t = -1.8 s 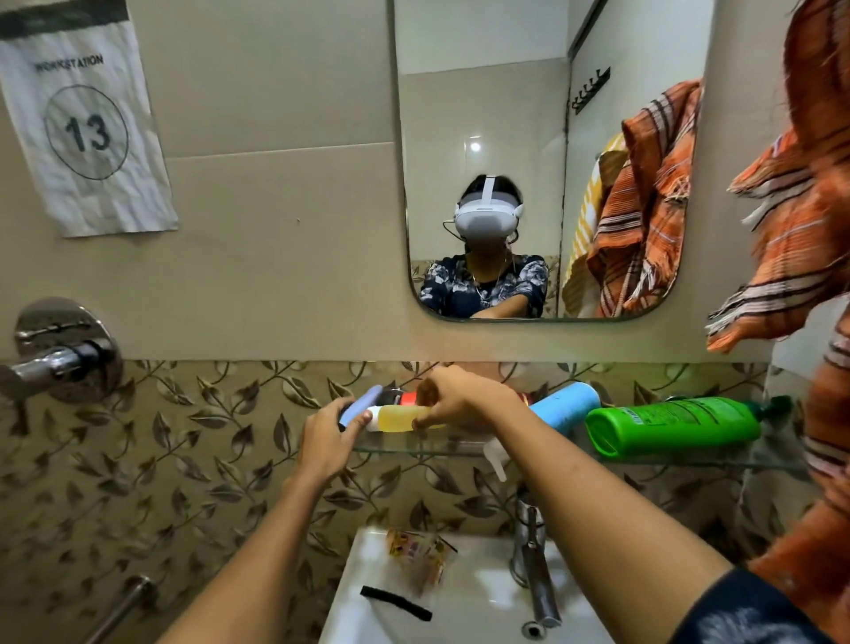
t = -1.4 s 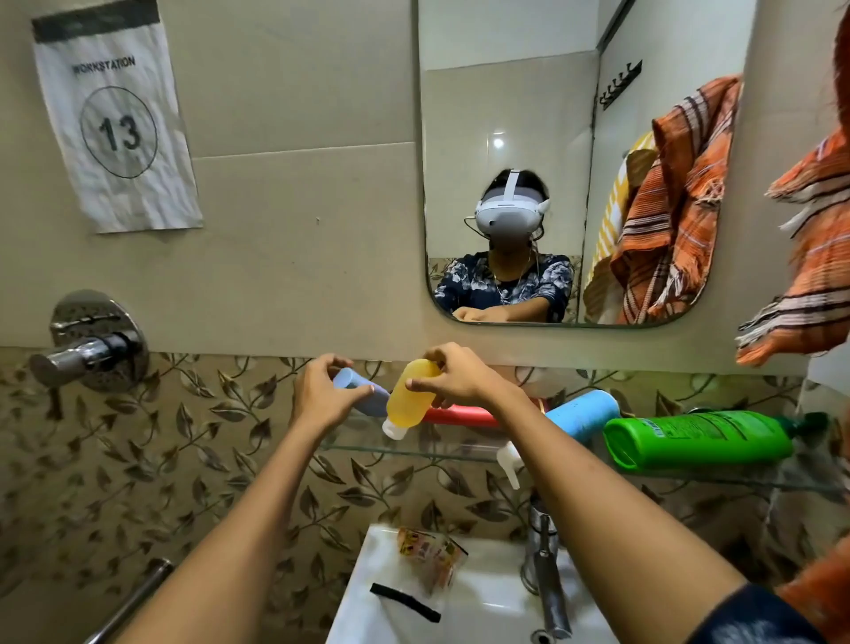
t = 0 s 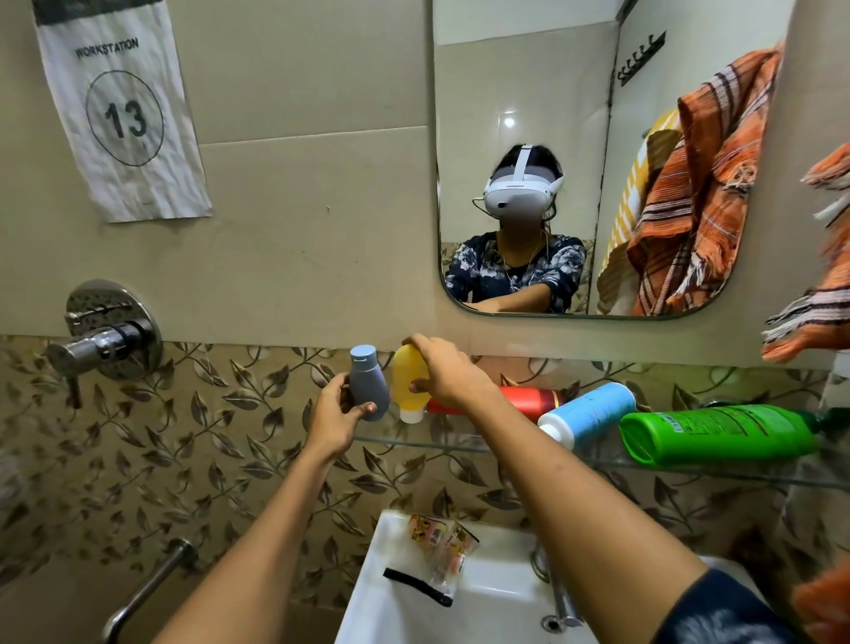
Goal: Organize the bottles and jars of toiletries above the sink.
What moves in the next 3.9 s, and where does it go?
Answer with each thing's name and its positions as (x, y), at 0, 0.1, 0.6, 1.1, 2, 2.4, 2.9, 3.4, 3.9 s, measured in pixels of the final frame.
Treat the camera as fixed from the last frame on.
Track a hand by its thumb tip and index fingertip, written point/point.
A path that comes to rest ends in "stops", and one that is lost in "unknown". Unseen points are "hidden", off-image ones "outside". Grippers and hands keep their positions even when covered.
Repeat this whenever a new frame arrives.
small lavender squeeze bottle: (368, 386) (368, 384) (363, 387) (351, 368) (342, 376) (362, 377) stops
red shampoo bottle: (511, 402) (511, 402) (511, 402) (477, 401) (493, 387) (491, 358) (490, 356) (486, 355) (478, 361)
left hand: (371, 407)/(361, 377) (371, 404)/(359, 375) (355, 413)/(361, 384) (359, 388)/(349, 353) (348, 369)/(324, 349) (366, 379)/(359, 368) (364, 386)/(343, 365) (349, 380)/(311, 354) (453, 382)/(454, 377)
right hand: (412, 388)/(407, 342) (412, 387)/(405, 339) (416, 389)/(420, 332) (483, 419)/(479, 378) (493, 390)/(477, 358) (479, 358)/(463, 341) (471, 371)/(468, 352) (464, 369)/(455, 354) (541, 381)/(527, 369)

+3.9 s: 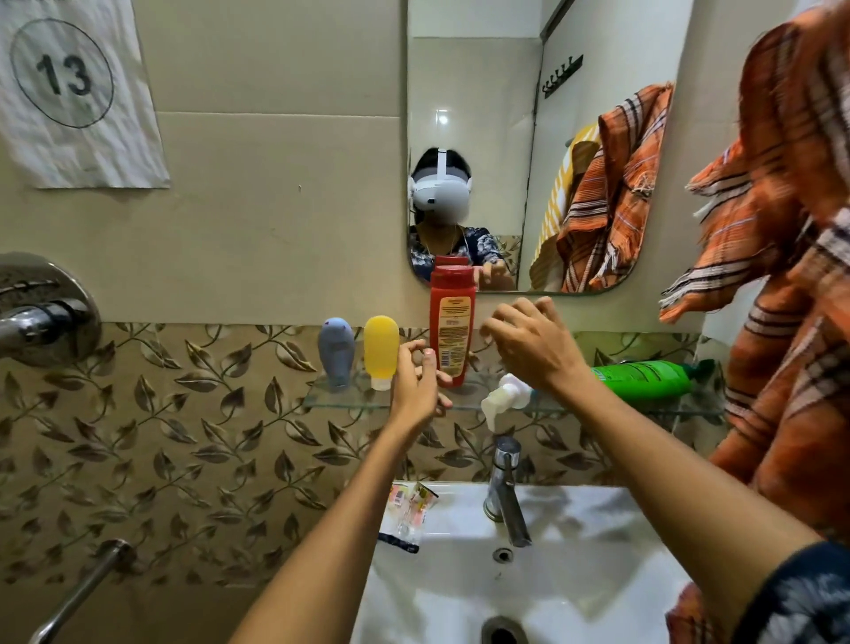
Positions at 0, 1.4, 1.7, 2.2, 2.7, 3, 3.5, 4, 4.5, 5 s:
red shampoo bottle: (452, 327) (453, 307) (445, 326) stops
light blue pump bottle: (521, 388) (543, 315) (519, 329) (517, 337) stops
green pump bottle: (635, 381) (635, 381) (635, 381) (635, 381) (635, 381) (635, 381) (626, 382) (620, 367) (616, 328) (595, 317)
left hand: (428, 346)/(426, 343) (450, 314)/(433, 283) (445, 336)/(434, 301) (437, 333)/(435, 300) (445, 319)/(406, 275) (507, 317)/(486, 268) (622, 389)/(598, 363) (600, 384)/(580, 368) (578, 368)/(583, 354) (589, 365)/(581, 345)
right hand: (501, 344)/(489, 334) (540, 294)/(532, 295) (515, 307)/(514, 313) (518, 316)/(515, 313) (516, 325)/(521, 312) (572, 319)/(590, 289) (622, 370)/(643, 379) (609, 381)/(601, 377) (595, 357)/(602, 353) (585, 352)/(601, 331)

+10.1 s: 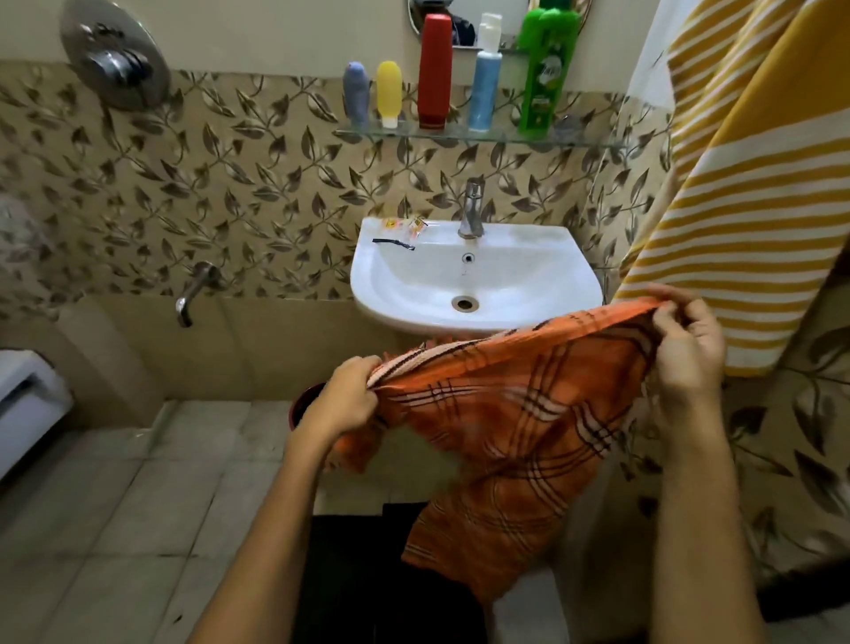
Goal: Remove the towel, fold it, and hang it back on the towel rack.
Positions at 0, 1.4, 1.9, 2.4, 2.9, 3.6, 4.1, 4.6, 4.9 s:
orange plaid towel: (518, 425) (437, 497) (434, 526) (414, 561) (387, 556) (427, 510) (447, 464) (470, 472) (480, 477)
left hand: (368, 393)/(380, 387) (364, 425)/(391, 437) (350, 510)/(402, 438) (368, 536)/(407, 439) (393, 522)/(394, 415) (387, 438)/(408, 451) (403, 369)/(420, 362) (469, 428)/(429, 420) (452, 401)/(455, 401)
right hand: (657, 301)/(651, 290) (439, 435)/(446, 410) (458, 443)/(464, 445) (421, 471)/(436, 471) (393, 477)/(390, 498) (414, 416)/(421, 449) (435, 419)/(453, 441) (452, 386)/(446, 422) (451, 383)/(457, 418)

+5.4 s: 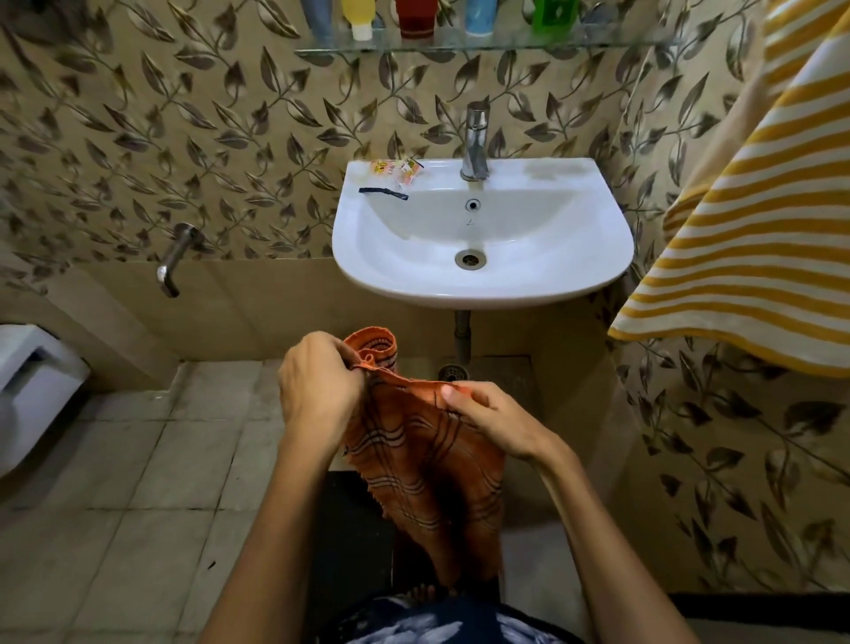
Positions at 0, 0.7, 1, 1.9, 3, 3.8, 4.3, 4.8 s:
orange plaid towel: (432, 451) (422, 464) (428, 470) (391, 445) (428, 486) (413, 486) (419, 467) (450, 451)
left hand: (364, 370)/(362, 359) (417, 386)/(410, 382) (429, 392)/(421, 394) (390, 347)/(383, 350) (404, 430)/(364, 377) (404, 374)/(400, 373) (411, 415)/(368, 351) (417, 348)/(415, 351)
right hand: (433, 389)/(429, 417) (427, 381)/(421, 372) (420, 377)/(421, 371) (411, 380)/(404, 385) (435, 369)/(445, 413) (451, 417)/(451, 418) (437, 383)/(425, 416) (437, 353)/(419, 343)

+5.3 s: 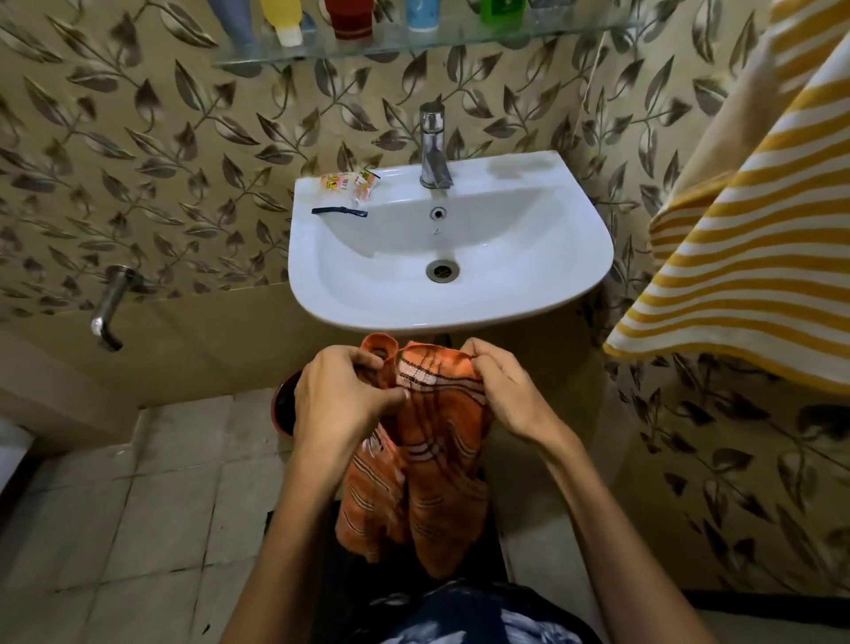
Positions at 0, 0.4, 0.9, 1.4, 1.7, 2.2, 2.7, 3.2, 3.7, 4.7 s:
orange plaid towel: (422, 458) (434, 472) (458, 533) (433, 592) (414, 585) (449, 550) (460, 594) (464, 557) (496, 613) (492, 582)
left hand: (410, 389)/(387, 365) (439, 414)/(435, 397) (397, 407)/(384, 411) (438, 520)/(423, 443) (428, 485)/(436, 484) (381, 429)/(375, 427) (465, 486)/(463, 488) (430, 452)/(425, 452) (481, 486)/(472, 471) (415, 452)/(424, 454)
right hand: (470, 356)/(465, 375) (416, 392)/(411, 395) (432, 448)/(455, 453) (409, 493)/(419, 479) (436, 492)/(433, 489) (519, 447)/(492, 441) (449, 466)/(432, 472) (505, 500)/(515, 522) (456, 478)/(466, 504) (536, 459)/(519, 446)

